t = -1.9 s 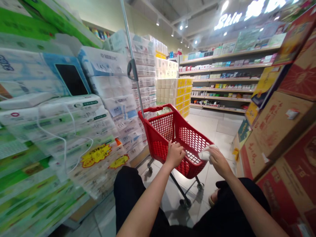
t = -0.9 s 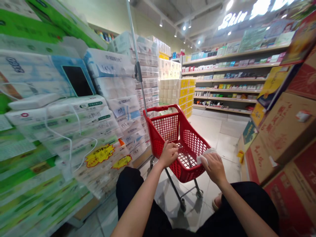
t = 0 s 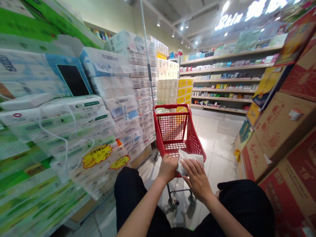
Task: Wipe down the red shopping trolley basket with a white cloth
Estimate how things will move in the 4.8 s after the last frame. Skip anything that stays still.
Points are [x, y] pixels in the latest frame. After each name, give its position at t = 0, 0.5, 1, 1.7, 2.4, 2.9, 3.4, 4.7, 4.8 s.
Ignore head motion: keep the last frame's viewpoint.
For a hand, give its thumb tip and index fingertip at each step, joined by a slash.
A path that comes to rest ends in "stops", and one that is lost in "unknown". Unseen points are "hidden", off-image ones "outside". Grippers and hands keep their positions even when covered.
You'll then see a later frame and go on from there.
white cloth: [188, 162] [199, 154] [191, 162] [192, 164] [191, 162] [188, 166] [190, 147] [176, 165] [177, 164]
left hand: [179, 168]/[178, 165] [187, 167]/[181, 168] [186, 170]/[182, 167] [180, 172]/[174, 171] [172, 160]/[167, 164] [185, 163]/[182, 166] [191, 176]/[181, 171] [175, 176]/[167, 171] [174, 175]/[167, 169]
right hand: [184, 176]/[181, 163] [206, 153]/[200, 146] [192, 170]/[189, 160] [194, 169]/[192, 163] [195, 159]/[192, 157] [189, 167]/[187, 163] [193, 145]/[191, 143] [179, 165]/[178, 162] [181, 163]/[180, 159]

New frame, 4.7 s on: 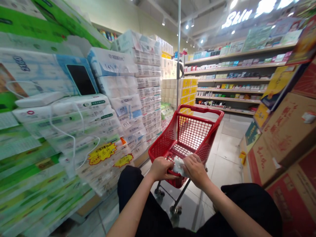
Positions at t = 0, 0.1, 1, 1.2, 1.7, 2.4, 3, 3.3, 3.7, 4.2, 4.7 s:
red shopping trolley: [185, 145] [186, 145] [193, 140] [195, 141] [199, 142] [205, 144] [203, 144] [202, 143] [202, 142] [200, 141] [193, 143]
white cloth: [180, 166] [180, 165] [198, 143] [199, 143] [195, 147] [185, 151] [186, 153] [190, 152] [188, 152] [196, 147] [188, 146]
left hand: [178, 177]/[171, 171] [177, 176]/[170, 170] [185, 157]/[178, 154] [185, 157]/[178, 153] [184, 157]/[179, 153] [182, 159]/[178, 155] [182, 159]/[179, 155] [181, 159]/[177, 155] [183, 159]/[178, 155] [183, 158]/[177, 154] [183, 155]/[182, 146]
right hand: [183, 166]/[181, 163] [185, 164]/[183, 160] [201, 142]/[199, 139] [200, 142]/[199, 140] [201, 148]/[197, 143] [194, 160]/[187, 151] [190, 155]/[187, 149] [194, 153]/[191, 148] [190, 153]/[189, 148] [200, 149]/[198, 144] [191, 147]/[189, 143]

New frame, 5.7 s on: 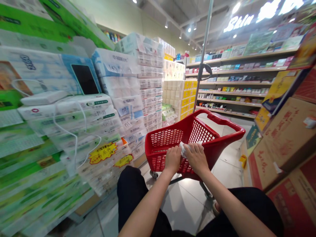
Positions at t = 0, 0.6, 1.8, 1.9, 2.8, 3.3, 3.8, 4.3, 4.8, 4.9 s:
white cloth: [186, 149] [209, 144] [192, 152] [203, 148] [195, 148] [200, 145] [178, 150] [195, 143] [174, 151] [175, 151]
left hand: [177, 155]/[181, 150] [183, 157]/[185, 149] [179, 158]/[179, 154] [175, 159]/[171, 156] [174, 158]/[169, 156] [173, 156]/[167, 154] [173, 156]/[167, 153] [173, 154]/[168, 152] stops
right hand: [187, 152]/[185, 145] [210, 149]/[208, 141] [198, 152]/[194, 146] [205, 149]/[201, 143] [202, 151]/[197, 144] [204, 147]/[201, 140] [183, 152]/[179, 146] [200, 144]/[197, 139] [176, 152]/[178, 148] [178, 152]/[178, 148]

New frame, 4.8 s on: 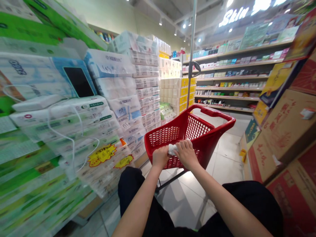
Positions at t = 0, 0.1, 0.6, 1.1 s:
white cloth: [173, 149] [174, 149] [190, 143] [181, 155]
left hand: [170, 153]/[168, 152] [170, 153]/[169, 152] [184, 159]/[184, 148] [179, 160]/[176, 153]
right hand: [175, 151]/[177, 146] [177, 150]/[177, 146] [192, 142]/[192, 140] [183, 153]/[182, 151]

